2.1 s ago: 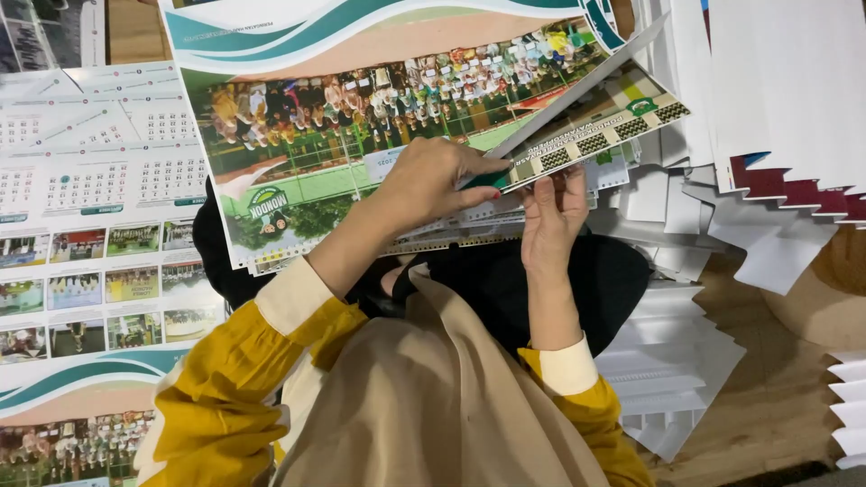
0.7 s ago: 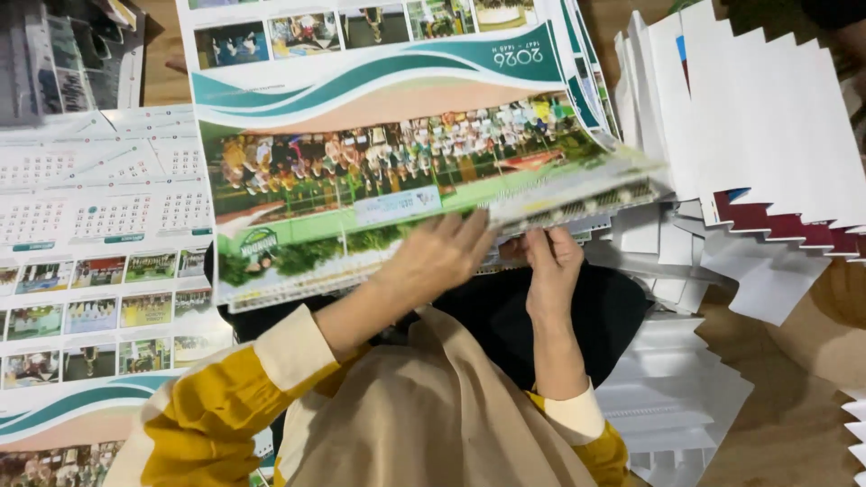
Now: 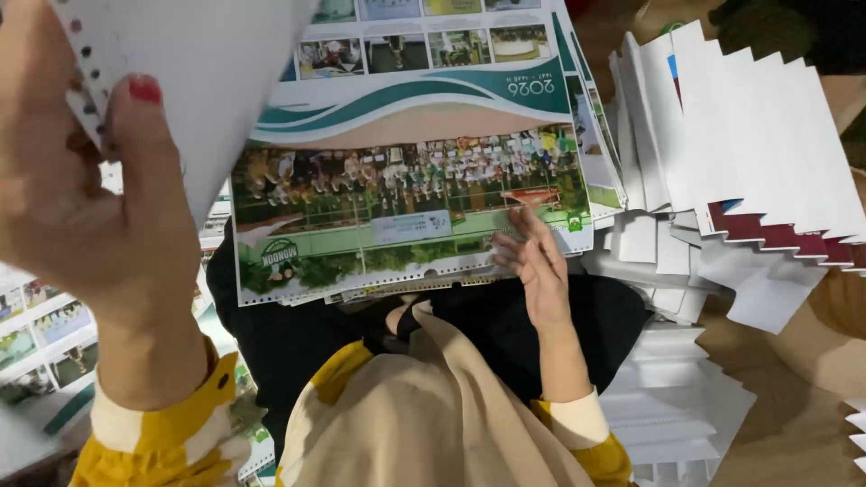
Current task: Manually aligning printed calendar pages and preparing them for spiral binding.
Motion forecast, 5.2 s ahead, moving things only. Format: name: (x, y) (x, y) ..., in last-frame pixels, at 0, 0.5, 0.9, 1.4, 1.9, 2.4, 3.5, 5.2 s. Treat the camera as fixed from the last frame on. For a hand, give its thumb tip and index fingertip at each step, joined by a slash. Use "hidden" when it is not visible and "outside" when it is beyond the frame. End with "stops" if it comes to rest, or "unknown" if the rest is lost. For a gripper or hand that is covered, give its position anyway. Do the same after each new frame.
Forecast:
hole-punched 2026 calendar page set: (189, 74) (347, 174) (355, 184) (359, 134) (478, 17) (472, 37) (394, 167) (405, 197)
left hand: (142, 77)/(110, 25) (446, 380)/(511, 377) (167, 254)/(146, 259) (182, 207)/(154, 180) unknown
right hand: (529, 242)/(524, 210) (610, 231)/(548, 228) (579, 231)/(570, 221) (543, 165)/(552, 138) (721, 28)/(813, 21) (620, 100)/(675, 83) (577, 269)/(593, 235) (680, 322)/(699, 311)

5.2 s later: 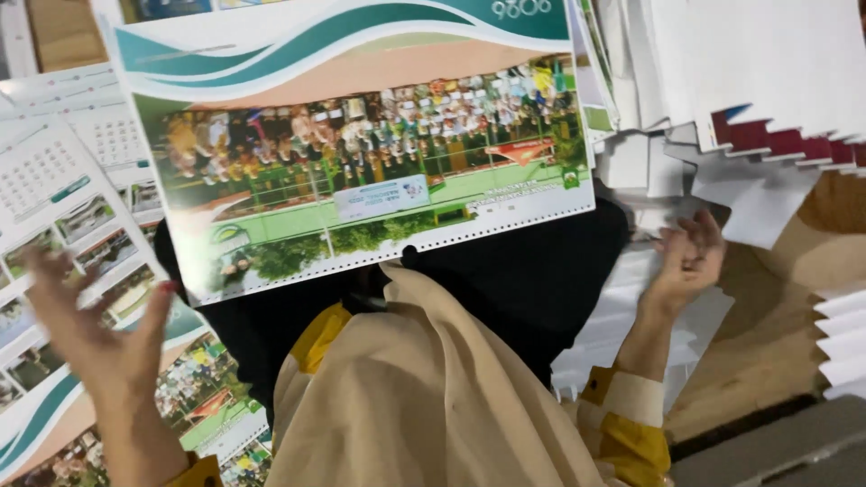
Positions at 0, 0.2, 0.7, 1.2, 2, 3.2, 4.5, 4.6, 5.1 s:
white wire binding coil: hidden hidden hidden hidden (524, 245) (514, 223) (506, 226) stops
right hand: (683, 230)/(705, 216) (691, 347)/(679, 337) (590, 337)/(616, 344) (693, 320)/(695, 320) (518, 253)/(498, 238) (542, 208)/(535, 221) (530, 212)/(524, 227) (530, 212)/(524, 226) (531, 222)/(531, 218)

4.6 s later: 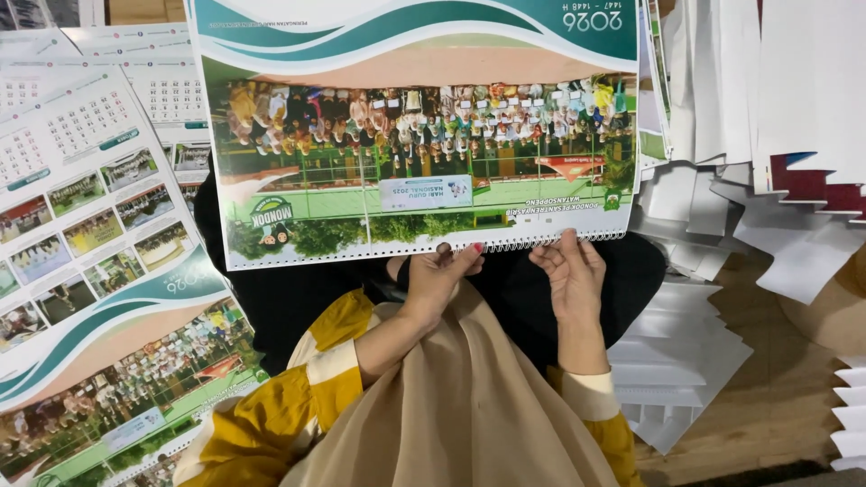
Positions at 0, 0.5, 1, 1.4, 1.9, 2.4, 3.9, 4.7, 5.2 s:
hole-punched 2026 calendar page set: (419, 108) (420, 109) (423, 109) (419, 113) (460, 109) (484, 109) (467, 113) (451, 105) (448, 98)
white wire binding coil: (541, 243) (541, 246) (545, 242) (542, 244) (594, 223) (610, 220) (592, 212) (570, 223) (568, 223)
white wire binding coil: hidden hidden hidden hidden hidden hidden (706, 338) (402, 269) (393, 259)
left hand: (480, 245)/(474, 258) (483, 245)/(477, 262) (496, 243)/(470, 263) (478, 245)/(470, 255) (482, 244)/(489, 243) (438, 249)/(440, 249) (438, 253)/(443, 256) (361, 282)/(363, 267) (350, 267)/(344, 265)
right hand: (568, 231)/(560, 245) (566, 241)/(567, 238) (562, 239)/(560, 242) (588, 239)/(582, 246) (720, 278)/(705, 265) (672, 334)/(673, 343) (660, 314)/(663, 306) (416, 270)/(405, 259) (403, 258)/(397, 263)

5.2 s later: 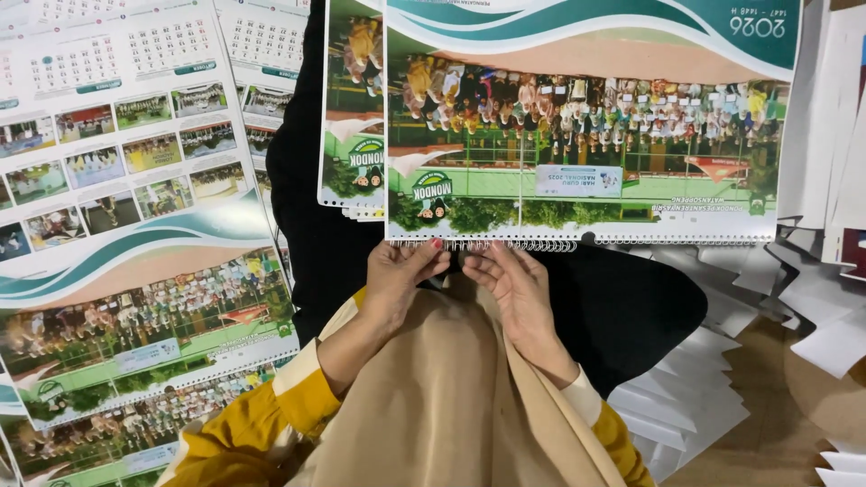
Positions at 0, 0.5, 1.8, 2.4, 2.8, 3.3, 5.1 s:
hole-punched 2026 calendar page set: (585, 97) (583, 99) (585, 101) (589, 79) (591, 80) (522, 95) (133, 167)
hole-punched 2026 calendar page set: (355, 101) (355, 101) (355, 101) (355, 101) (355, 101) (355, 101) (555, 67)
white wire binding coil: (685, 242) (683, 241) (684, 243) (689, 243) (691, 240) (597, 282) (143, 347)
white wire binding coil: (483, 245) (482, 245) (481, 244) (481, 246) (481, 240) (391, 250) (14, 329)
left hand: (437, 245)/(427, 242) (436, 248)/(428, 249) (438, 238)/(430, 242) (425, 241)/(418, 240) (438, 234)/(434, 244) (448, 255)/(434, 288) (77, 379)/(52, 333)
right hand: (497, 245)/(488, 250) (495, 242)/(494, 256) (520, 239)/(519, 253) (532, 239)/(526, 251) (527, 234)/(522, 254) (651, 287)/(630, 277) (606, 261)/(585, 264)

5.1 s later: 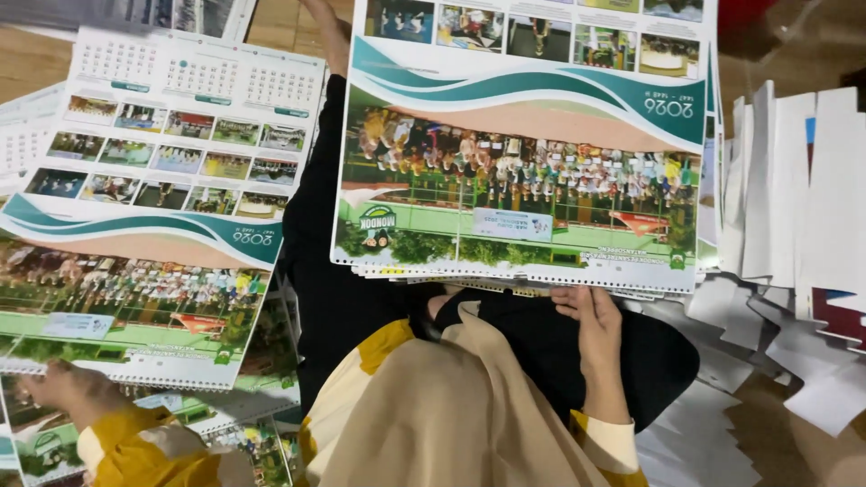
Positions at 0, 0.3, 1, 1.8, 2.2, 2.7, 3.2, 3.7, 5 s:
hole-punched 2026 calendar page set: (152, 216) (162, 219) (287, 204) stops
hole-punched 2026 calendar page set: (525, 122) (529, 127) (551, 134) (557, 131) (566, 128) (564, 128) (571, 130) (573, 128) (539, 166)
white wire binding coil: (152, 383) (205, 384) hidden hidden hidden hidden hidden hidden hidden
white wire binding coil: (27, 371) (49, 381) hidden hidden hidden hidden hidden hidden hidden
left hand: (82, 420)/(60, 375) (130, 384)/(98, 393) (499, 253)/(533, 234) (498, 278)/(522, 244) (505, 278)/(526, 241) (505, 278)/(525, 237) (505, 277)/(526, 238) (503, 266)/(537, 247) (522, 268)/(532, 264)
right hand: (581, 287)/(563, 290) (592, 280)/(571, 288) (641, 277)/(602, 270) (560, 308)/(565, 285) (568, 309)/(570, 278) (557, 304)/(569, 271) (567, 305)/(576, 269) (580, 296)/(599, 274) (480, 342)/(502, 361)

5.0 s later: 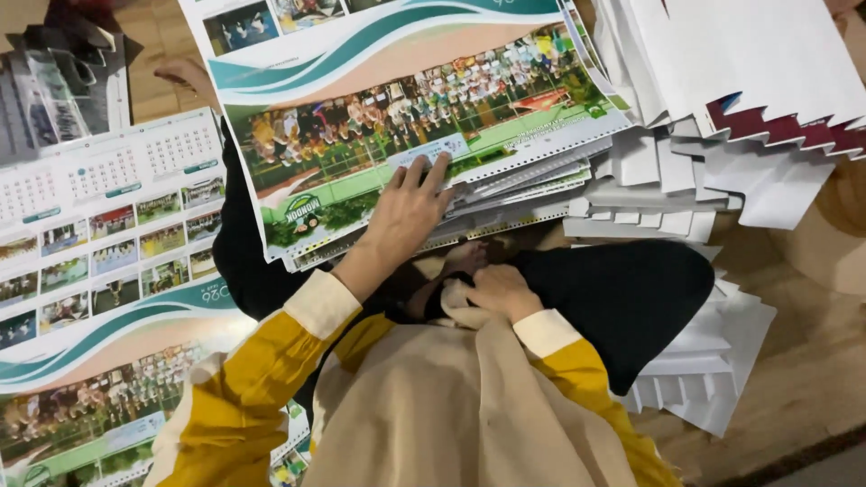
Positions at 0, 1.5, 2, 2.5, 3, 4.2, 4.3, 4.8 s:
hole-punched 2026 calendar page set: (406, 88) (428, 54) (416, 43) (399, 33) (411, 69) (406, 57) (411, 57) (408, 49)
left hand: (441, 190)/(448, 183) (481, 178)/(482, 151) (476, 180)/(478, 150) (432, 132)/(459, 109) (454, 175)/(455, 150) (442, 162)/(461, 150) (451, 173)/(462, 155) (463, 173)/(466, 145)
right hand: (454, 283)/(483, 293) (431, 289)/(460, 291) (430, 276)/(448, 270) (564, 152)/(553, 157) (612, 105)/(620, 97) (579, 143)/(577, 126) (582, 137)/(584, 117) (509, 160)/(520, 140)

